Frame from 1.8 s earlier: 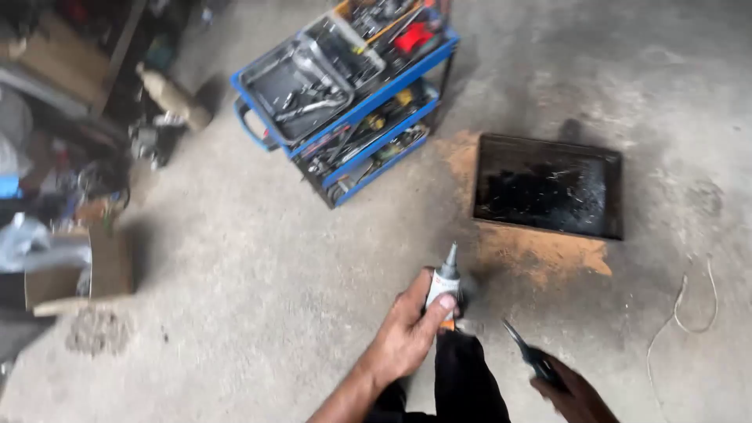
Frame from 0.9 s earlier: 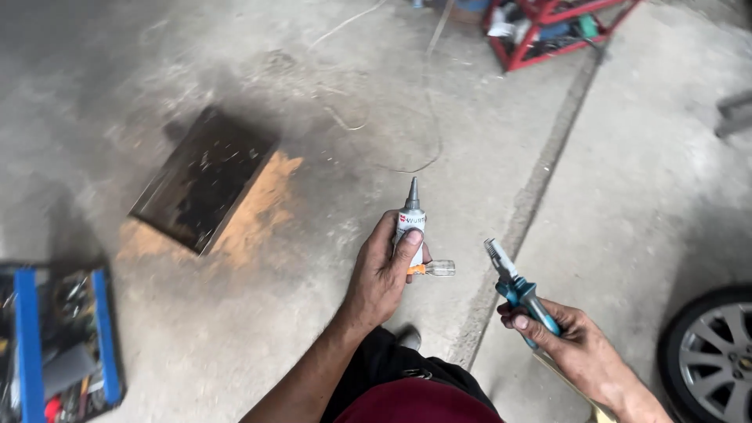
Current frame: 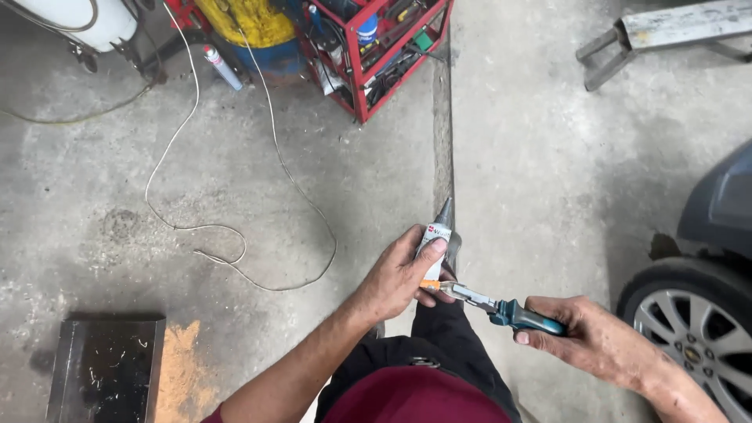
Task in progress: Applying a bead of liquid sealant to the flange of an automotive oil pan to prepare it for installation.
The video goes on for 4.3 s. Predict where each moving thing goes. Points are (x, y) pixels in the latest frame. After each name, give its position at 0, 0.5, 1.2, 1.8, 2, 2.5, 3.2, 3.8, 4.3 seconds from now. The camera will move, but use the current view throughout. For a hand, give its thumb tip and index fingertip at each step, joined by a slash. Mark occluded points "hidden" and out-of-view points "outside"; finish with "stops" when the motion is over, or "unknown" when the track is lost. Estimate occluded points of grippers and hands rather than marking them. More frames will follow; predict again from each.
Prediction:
white sealant tube with grey nozzle: (435, 248) (519, 65) outside outside outside outside outside outside outside
teal-handled pliers: (508, 313) (584, 117) outside outside outside outside outside outside outside
left hand: (443, 239)/(446, 251) (540, 64)/(535, 78) outside outside outside outside outside outside outside
right hand: (516, 338)/(525, 347) (598, 122)/(615, 126) outside outside outside outside outside outside outside

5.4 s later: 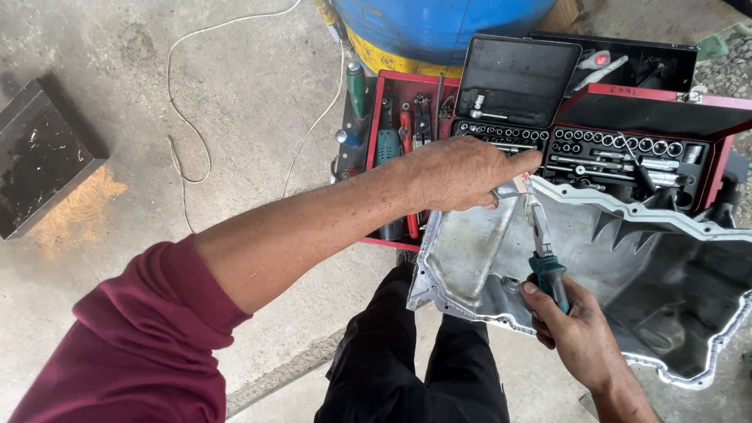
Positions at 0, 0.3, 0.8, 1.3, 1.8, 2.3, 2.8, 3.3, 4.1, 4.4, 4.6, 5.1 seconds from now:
white sealant tube with grey nozzle: (510, 187) (510, 187) (512, 183) (514, 176) (510, 174) (512, 169) (518, 172) (527, 187) (535, 197) (533, 207) (533, 215) (531, 215)
teal-handled pliers: (545, 263) (545, 264) (548, 258) (555, 251) (554, 247) (561, 242) (561, 247) (546, 266) (536, 275) (523, 281) (515, 285) (507, 284)
left hand: (487, 207)/(529, 169) (487, 208)/(530, 166) (490, 207)/(525, 168) (495, 202)/(528, 160) (494, 202)/(518, 158) (499, 199)/(523, 156) (503, 197)/(524, 161) (503, 208)/(535, 176) (507, 212)/(550, 184) (503, 213)/(553, 195) (502, 214)/(558, 202) (511, 194)/(551, 208)
right hand: (525, 285)/(534, 303) (526, 285)/(530, 299) (528, 282)/(542, 304) (535, 276)/(545, 298) (535, 271)/(548, 295) (546, 265)/(537, 267) (542, 269)/(554, 295) (524, 284)/(519, 301) (512, 291)/(508, 302) (495, 294)/(489, 299) (484, 295)/(482, 301) (477, 289)/(470, 302)

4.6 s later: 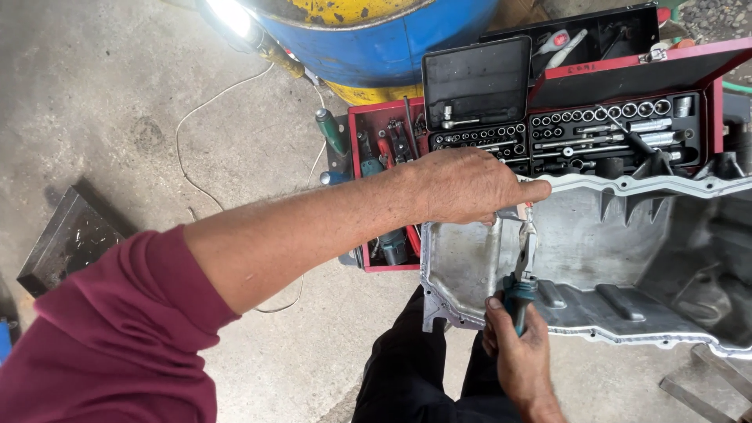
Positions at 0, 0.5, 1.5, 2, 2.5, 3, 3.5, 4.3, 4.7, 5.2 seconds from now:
white sealant tube with grey nozzle: (515, 211) (513, 212) (518, 213) (516, 206) (509, 191) (501, 179) (502, 177) (499, 166) (485, 162) (499, 165)
teal-handled pliers: (521, 284) (510, 286) (519, 295) (522, 292) (534, 275) (539, 261) (540, 258) (546, 242) (546, 230) (545, 241)
left hand: (485, 217)/(535, 193) (487, 197)/(531, 200) (487, 202)/(542, 205) (484, 208)/(538, 195) (483, 207)/(527, 177) (480, 203)/(519, 165) (481, 200)/(522, 160) (484, 194)/(512, 151) (479, 190)/(499, 143) (483, 194)/(512, 149)
right hand: (491, 302)/(492, 308) (482, 297)/(478, 311) (486, 313)/(484, 323) (491, 310)/(491, 320) (505, 298)/(508, 310) (513, 285)/(513, 301) (513, 281)/(511, 293) (522, 268)/(526, 287) (526, 260)/(535, 279) (519, 266)/(517, 277)

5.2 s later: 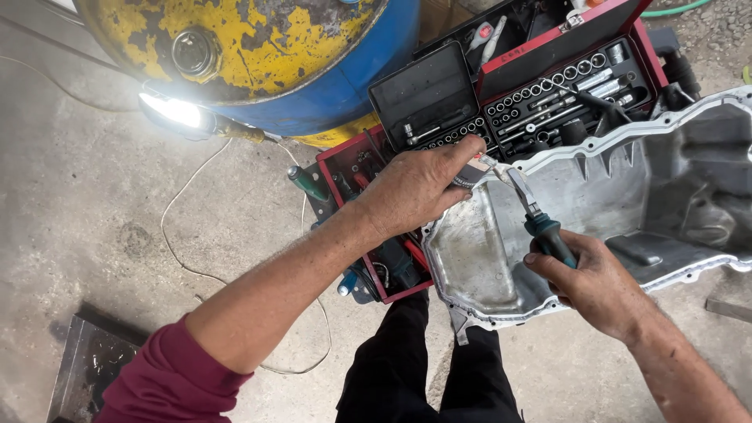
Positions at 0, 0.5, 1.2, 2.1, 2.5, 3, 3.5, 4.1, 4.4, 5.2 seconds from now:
white sealant tube with grey nozzle: (471, 172) (487, 169) (488, 166) (505, 171) (514, 179) (518, 177) (518, 176) (517, 176) (518, 174) (525, 172)
teal-handled pliers: (541, 224) (541, 233) (542, 230) (539, 245) (535, 254) (539, 254) (541, 252) (540, 253) (541, 250) (548, 248)
left hand: (467, 202)/(478, 154) (476, 199)/(495, 154) (475, 195)/(497, 148) (485, 198)/(512, 161) (488, 202)/(521, 167) (491, 196)/(528, 164) (492, 195)/(529, 162) (491, 196)/(524, 163) (493, 195)/(525, 162) (499, 191)/(534, 159)
right hand: (526, 257)/(528, 267) (523, 264)/(537, 274) (524, 261)/(538, 271) (519, 276)/(519, 286) (510, 279)/(518, 295) (514, 278)/(516, 288) (514, 277)/(517, 289) (515, 279)/(518, 288) (516, 277)/(519, 288) (523, 275)/(527, 287)

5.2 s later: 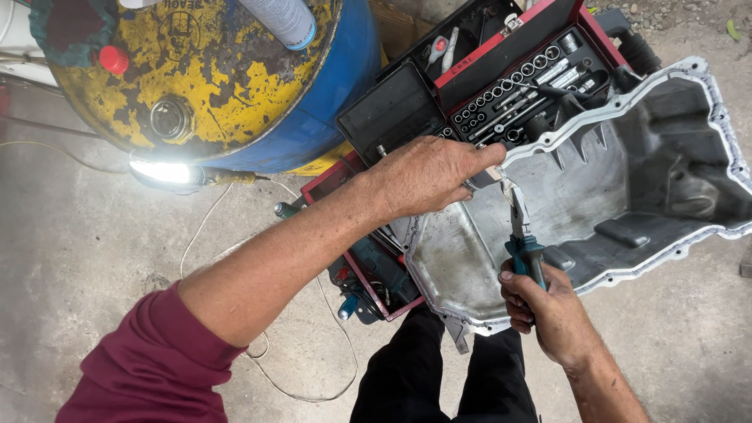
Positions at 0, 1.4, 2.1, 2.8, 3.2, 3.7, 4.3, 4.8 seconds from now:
white sealant tube with grey nozzle: (484, 177) (496, 167) (502, 164) (508, 165) (516, 173) (520, 179) stops
teal-handled pliers: (524, 247) (536, 240) (542, 237) (542, 239) (533, 250) (529, 256) stops
left hand: (465, 199)/(488, 165) (476, 189)/(498, 155) (482, 187)/(504, 151) (485, 187)/(517, 150) (488, 191)/(537, 157) (488, 190)/(539, 165) stops
right hand: (503, 277)/(510, 288) (514, 269)/(521, 280) (519, 265)/(526, 277) (519, 268)/(524, 280) (507, 274)/(515, 289) (501, 279)/(506, 292) stops

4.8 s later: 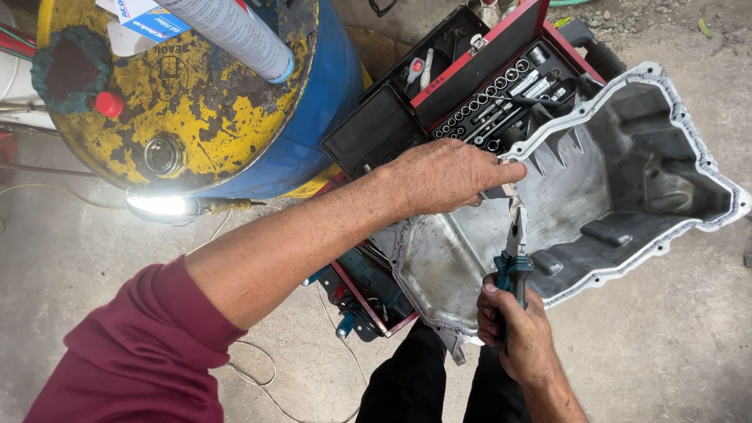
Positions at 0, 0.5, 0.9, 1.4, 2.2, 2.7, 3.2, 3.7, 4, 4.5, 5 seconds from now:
white sealant tube with grey nozzle: (499, 190) (504, 190) (508, 187) (514, 186) (524, 181) (523, 171) (513, 156) (508, 149) stops
teal-handled pliers: (512, 264) (516, 264) (522, 263) (528, 261) (540, 257) (546, 249) (566, 220) (584, 200) (586, 197) (591, 191) (594, 192)
left hand: (470, 201)/(514, 177) (472, 200)/(519, 174) (478, 200)/(521, 172) (484, 198)/(534, 169) (495, 197)/(541, 164) (498, 194)/(536, 153) (500, 184)/(521, 142) (498, 182)/(519, 132) stops
right hand: (487, 287)/(490, 299) (491, 286)/(496, 298) (497, 285)/(498, 291) (502, 284)/(503, 291) (513, 281)/(519, 298) (520, 274)/(524, 287) (563, 230)/(545, 249) (582, 221)/(576, 228) (587, 220)/(580, 222) (589, 211)/(586, 222) (591, 211)/(596, 231)

